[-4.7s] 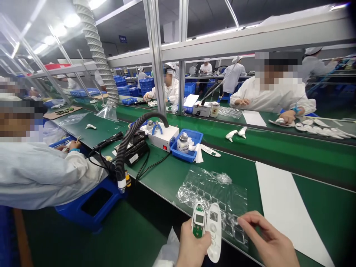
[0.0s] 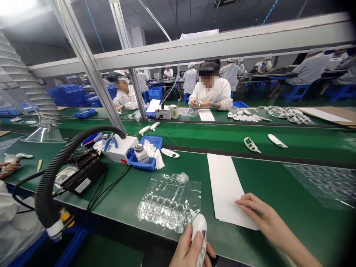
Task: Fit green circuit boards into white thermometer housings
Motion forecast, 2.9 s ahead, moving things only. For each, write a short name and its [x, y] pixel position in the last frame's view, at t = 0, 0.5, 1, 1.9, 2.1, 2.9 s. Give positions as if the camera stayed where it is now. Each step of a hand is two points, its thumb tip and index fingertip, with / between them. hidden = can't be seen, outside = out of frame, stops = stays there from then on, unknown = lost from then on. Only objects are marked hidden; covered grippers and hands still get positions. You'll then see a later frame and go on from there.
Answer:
white thermometer body with green circuit board: [198, 236] [219, 210] [220, 210] [215, 220] [212, 222] [210, 223]
white thermometer front cover: [200, 236] [223, 209] [224, 210] [217, 224] [213, 225] [209, 226]
left hand: [200, 226]/[200, 222] [222, 203]/[225, 211] [222, 202]/[225, 210] [209, 201]/[221, 212] [208, 202]/[219, 211] [214, 211]/[217, 221]
right hand: [238, 208]/[232, 208] [240, 220]/[240, 223] [248, 220]/[247, 221] [221, 208]/[222, 217] [219, 207]/[220, 216] [216, 208]/[213, 200]

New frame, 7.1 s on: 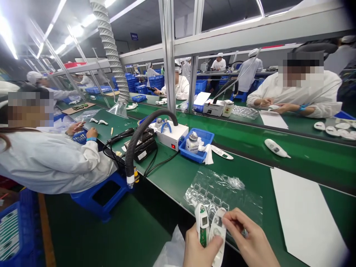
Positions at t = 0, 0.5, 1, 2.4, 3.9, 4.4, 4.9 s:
white thermometer body with green circuit board: [202, 225] [200, 224] [160, 211] [140, 220] hidden hidden [262, 250]
white thermometer front cover: [218, 236] [216, 234] [171, 211] [161, 222] hidden hidden [266, 252]
left hand: [218, 237]/[215, 227] [216, 237]/[213, 225] [152, 211]/[157, 209] [132, 210]/[146, 209] unknown
right hand: [223, 218]/[226, 227] [219, 222]/[225, 226] [162, 203]/[163, 211] [165, 214]/[154, 218] unknown

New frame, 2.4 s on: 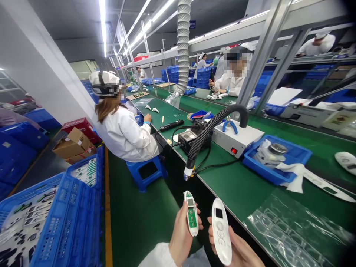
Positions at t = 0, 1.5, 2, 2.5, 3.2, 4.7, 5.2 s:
white thermometer body with green circuit board: [191, 214] hidden hidden hidden hidden hidden outside
white thermometer front cover: [221, 231] hidden hidden hidden hidden hidden outside

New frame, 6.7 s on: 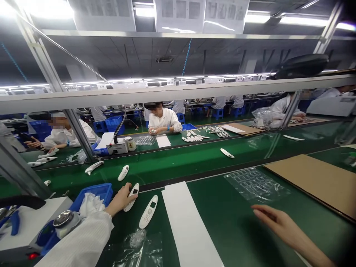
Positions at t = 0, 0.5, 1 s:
white thermometer front cover: [132, 197] [149, 193] [174, 181]
white thermometer front cover: [149, 211] [150, 212] [177, 194]
white thermometer front cover: [227, 153] [222, 153] [213, 163]
left hand: [137, 193]/[133, 187] [153, 210]/[151, 203] [178, 192]/[173, 193]
right hand: [254, 210]/[250, 208] [229, 156]/[234, 158] [211, 161]/[212, 163]

